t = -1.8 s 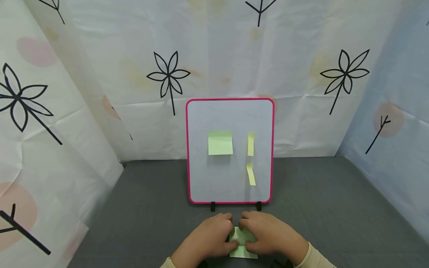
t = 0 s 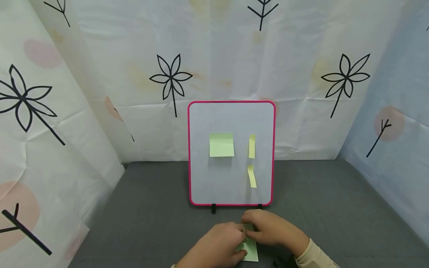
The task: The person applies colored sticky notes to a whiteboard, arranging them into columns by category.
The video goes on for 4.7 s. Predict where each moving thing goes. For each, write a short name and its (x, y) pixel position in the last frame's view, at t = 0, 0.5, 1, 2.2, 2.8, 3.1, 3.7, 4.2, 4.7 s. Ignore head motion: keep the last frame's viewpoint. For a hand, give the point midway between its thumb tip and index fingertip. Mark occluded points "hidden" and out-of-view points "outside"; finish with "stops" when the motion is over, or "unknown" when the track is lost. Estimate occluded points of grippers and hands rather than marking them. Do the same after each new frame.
green square sticky note: (245, 232) (244, 231) (243, 230) (244, 227) (244, 226) (244, 225) (245, 223) (245, 221) (245, 219)
right hand: (243, 233) (243, 233) (245, 232) (249, 229) (250, 227) (250, 227) (251, 224) (252, 222) (253, 220)

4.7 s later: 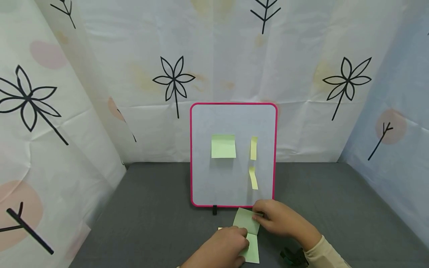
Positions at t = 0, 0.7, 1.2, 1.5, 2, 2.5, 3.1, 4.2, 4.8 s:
green square sticky note: (247, 220) (248, 212) (246, 209) (246, 206) (247, 200) (248, 196) (246, 196) (219, 172) (222, 173)
left hand: (236, 259) (236, 260) (237, 259) (236, 259) (237, 259) (238, 259) (236, 259) (196, 204) (190, 189)
right hand: (254, 221) (256, 216) (255, 215) (254, 213) (255, 210) (257, 206) (255, 207) (227, 182) (229, 181)

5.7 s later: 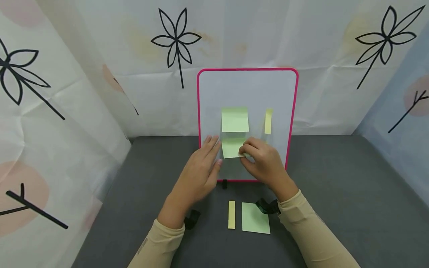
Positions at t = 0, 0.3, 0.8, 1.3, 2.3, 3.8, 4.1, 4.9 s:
right hand: (242, 155) (241, 155) (238, 156) (238, 156) (238, 156) (234, 160) (231, 157) (226, 157)

